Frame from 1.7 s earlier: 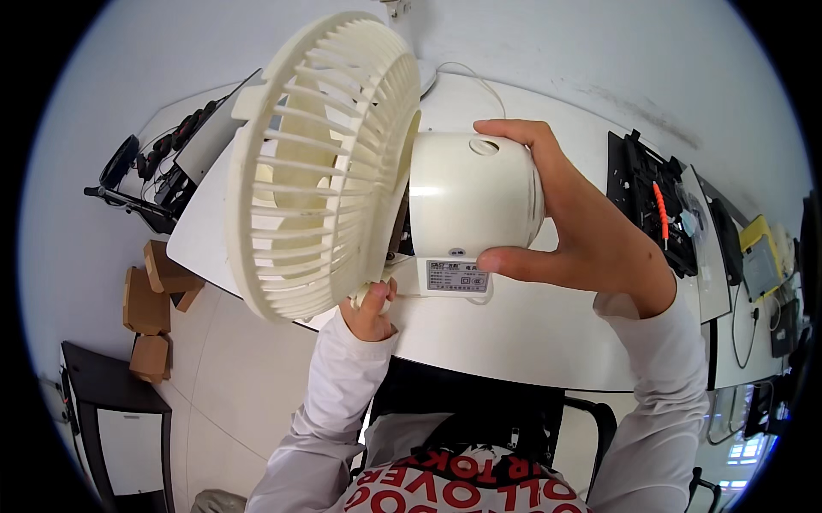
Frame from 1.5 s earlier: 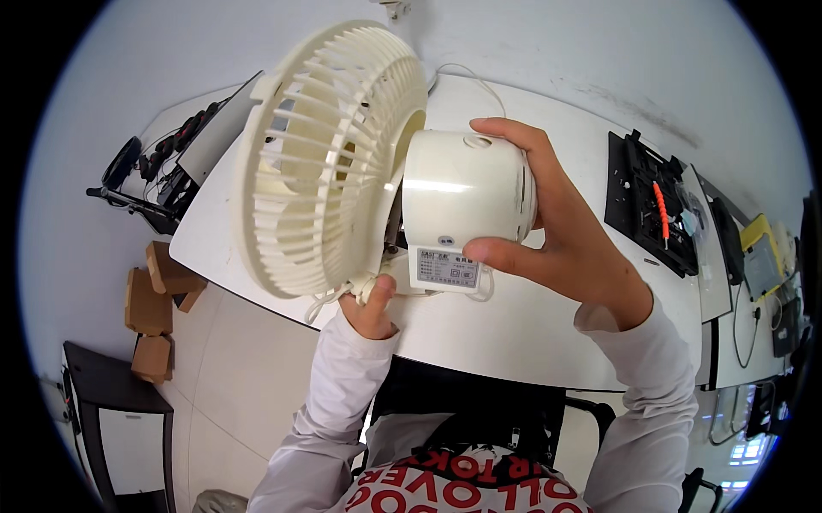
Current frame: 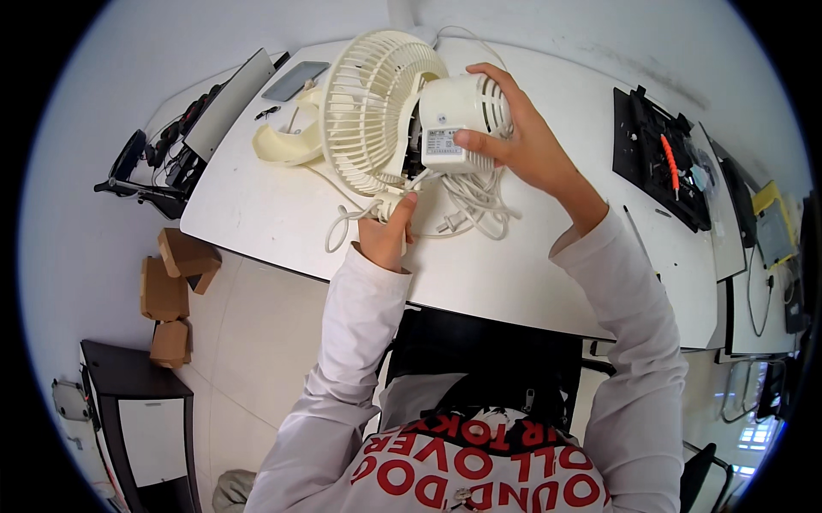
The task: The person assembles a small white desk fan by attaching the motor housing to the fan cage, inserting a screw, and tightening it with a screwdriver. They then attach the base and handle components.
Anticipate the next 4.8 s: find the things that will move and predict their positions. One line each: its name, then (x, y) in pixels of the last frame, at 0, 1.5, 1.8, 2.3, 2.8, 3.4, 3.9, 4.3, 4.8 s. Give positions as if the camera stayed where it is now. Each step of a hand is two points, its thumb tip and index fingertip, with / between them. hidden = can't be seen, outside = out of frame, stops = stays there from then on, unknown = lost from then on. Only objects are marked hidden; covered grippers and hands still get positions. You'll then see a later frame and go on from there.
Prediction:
white fan cage with motor and neck: (380, 113) (342, 96) (334, 138) (360, 143) (364, 142) (393, 146) (411, 136) (423, 126) (402, 134)
white vented motor housing cover: (462, 118) (445, 154) (503, 161) (519, 172) (529, 173) (529, 182) (532, 189) (515, 183) (483, 168)
left hand: (413, 194)/(407, 198) (371, 228)/(398, 216) (374, 237)/(388, 219) (383, 246)/(387, 224) (384, 242)/(382, 220) (387, 241)/(377, 217) (394, 240)/(387, 228) (412, 232)/(408, 220) (421, 224)/(418, 219)
right hand: (455, 139)/(472, 75) (441, 238)/(473, 79) (507, 268)/(541, 103) (512, 237)/(538, 121) (532, 234)/(530, 121) (536, 233)/(526, 126) (543, 229)/(513, 133) (529, 231)/(520, 134) (492, 197)/(506, 126)

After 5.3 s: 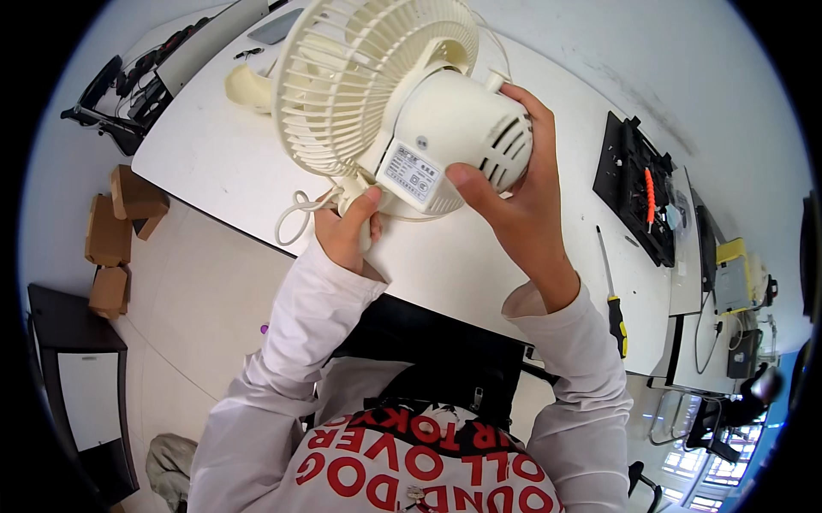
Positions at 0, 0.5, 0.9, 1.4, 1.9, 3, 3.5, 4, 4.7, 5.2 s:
white fan cage with motor and neck: (370, 83) (344, 70) (347, 78) (375, 81) (388, 82) (390, 67) (448, 48) (485, 159) (480, 165) (472, 167)
white vented motor housing cover: (456, 135) (420, 119) (425, 112) (453, 132) (480, 155) (468, 105) (516, 61) (493, 94) (475, 100) (469, 89)
left hand: (374, 188)/(378, 182) (347, 183)/(371, 174) (365, 183)/(374, 173) (386, 193)/(385, 189) (388, 210)/(388, 208) (393, 175)/(391, 173) (417, 76)/(414, 107) (420, 111)/(443, 146) (452, 145)/(424, 104) (455, 152)/(416, 105)
right hand: (440, 174)/(498, 92) (391, 180)/(469, 59) (409, 173)/(469, 64) (447, 195)/(503, 86) (463, 220)/(522, 118) (449, 168)/(509, 61) (508, 69)/(558, 29) (482, 83)/(515, 57) (461, 92)/(499, 57) (455, 86)/(499, 52)

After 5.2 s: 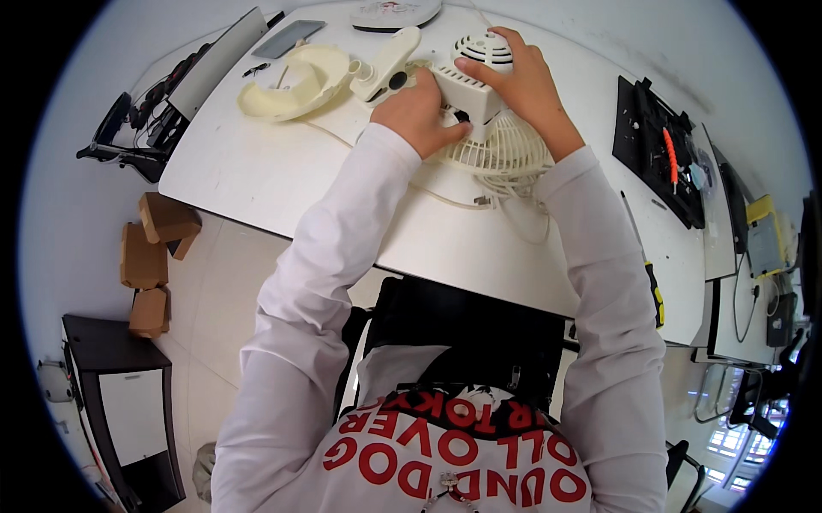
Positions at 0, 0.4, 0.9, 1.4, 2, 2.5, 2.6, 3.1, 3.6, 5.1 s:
left hand: (469, 132)/(425, 93) (464, 119)/(429, 95) (426, 179)/(426, 111) (422, 143)/(425, 110) (420, 159)/(425, 109) (419, 163)/(407, 117) (415, 176)/(408, 126) (430, 153)/(417, 125) (437, 151)/(433, 108) (446, 150)/(449, 110)
right hand: (457, 69)/(496, 30) (457, 71)/(490, 29) (473, 70)/(514, 47) (478, 64)/(515, 54) (479, 64)/(504, 50) (485, 67)/(503, 50) stops

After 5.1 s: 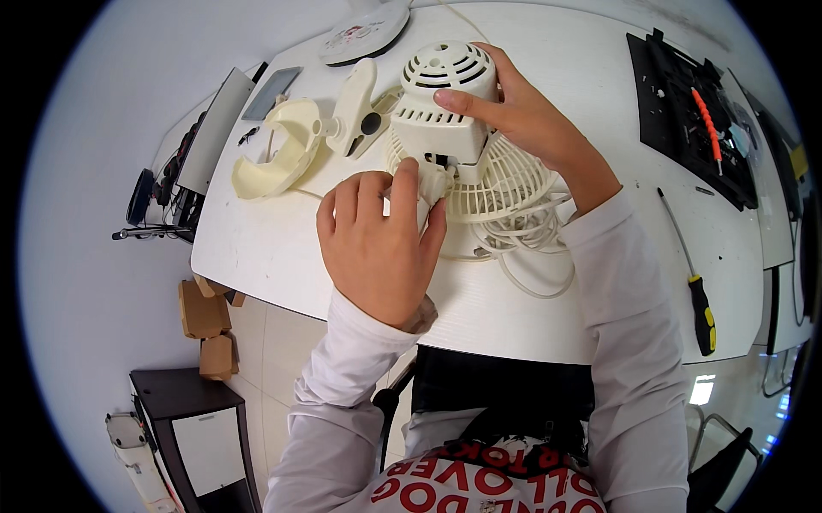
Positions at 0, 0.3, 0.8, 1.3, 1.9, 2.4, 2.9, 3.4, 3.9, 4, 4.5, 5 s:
white fan cage with motor and neck: (480, 183) (480, 183) (478, 178) (464, 175) (456, 173) (455, 172) (440, 159) (419, 157) (422, 156) stops
white vented motor housing cover: (444, 103) (446, 101) (446, 88) (469, 76) (477, 66) (475, 64) (475, 66) (474, 66) (473, 68) (473, 70) hidden hidden
left hand: (425, 205)/(409, 164) (433, 207)/(417, 166) (432, 203)/(414, 162) (443, 201)/(418, 164) (442, 190)/(414, 160) (440, 186)/(411, 160) (439, 186)/(432, 165) (454, 195)/(460, 178) (462, 199)/(466, 181) (467, 203)/(470, 183) (476, 208)/(478, 190) (472, 209)/(478, 188)
right hand: (436, 99)/(468, 55) (435, 99)/(463, 52) (441, 66)/(449, 65) (481, 35)/(465, 58) (490, 23)/(470, 42) (487, 20)/(469, 39) (489, 21)/(469, 44) stops

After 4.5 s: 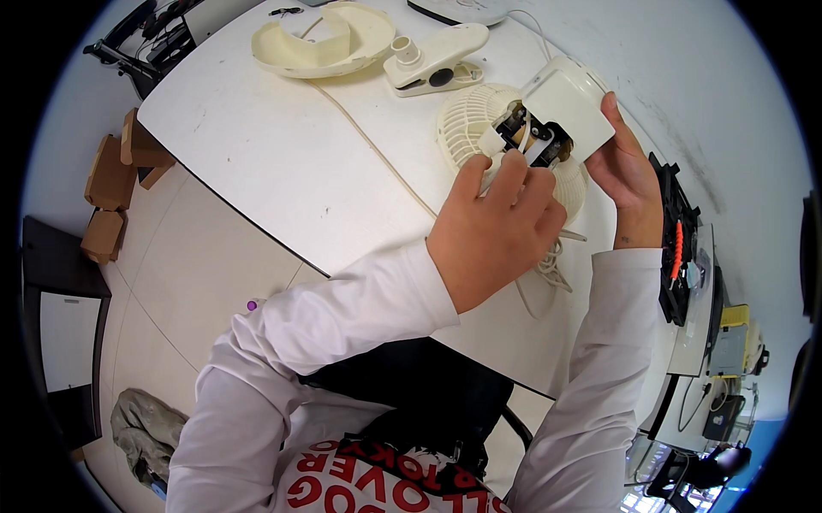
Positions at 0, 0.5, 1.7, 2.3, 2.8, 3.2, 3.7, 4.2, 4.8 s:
white fan cage with motor and neck: (509, 144) (509, 143) (481, 139) (483, 143) (479, 118) (520, 152) (526, 166) stops
white vented motor housing cover: hidden hidden (595, 101) (596, 107) (570, 115) (556, 116) (553, 113) (555, 111) (550, 118)
left hand: (519, 211)/(538, 198) (516, 209)/(538, 196) (549, 203)/(545, 197) (551, 215)/(551, 189) (524, 189)/(524, 147) (508, 186)/(506, 145) (499, 189)/(496, 147) (492, 191)/(492, 151) (502, 203)/(506, 170)

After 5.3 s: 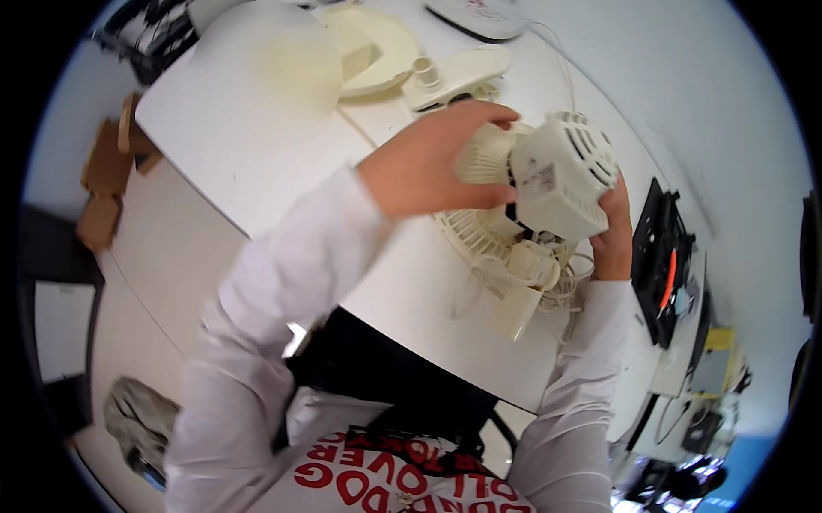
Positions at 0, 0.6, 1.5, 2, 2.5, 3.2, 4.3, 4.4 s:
white fan cage with motor and neck: (495, 221) (505, 226) (498, 231) (500, 233) (501, 233) (499, 222) (569, 229) (568, 228)
white vented motor housing cover: (563, 173) (582, 185) (577, 192) (579, 194) (584, 190) (569, 194) (552, 178) (550, 178)
left hand: (506, 196)/(514, 130) (521, 238)/(543, 148) (522, 250)/(544, 146) (522, 249)/(541, 149) (529, 245)/(534, 123) (517, 245)/(538, 143) (556, 208)/(540, 107) (555, 207)/(539, 106)
right hand: (609, 191)/(584, 134) (615, 177)/(596, 130) (587, 208)/(620, 137) (589, 211)/(622, 144) (602, 203)/(624, 137) (584, 212)/(615, 140) (769, 300)/(774, 278) (777, 316)/(783, 300)

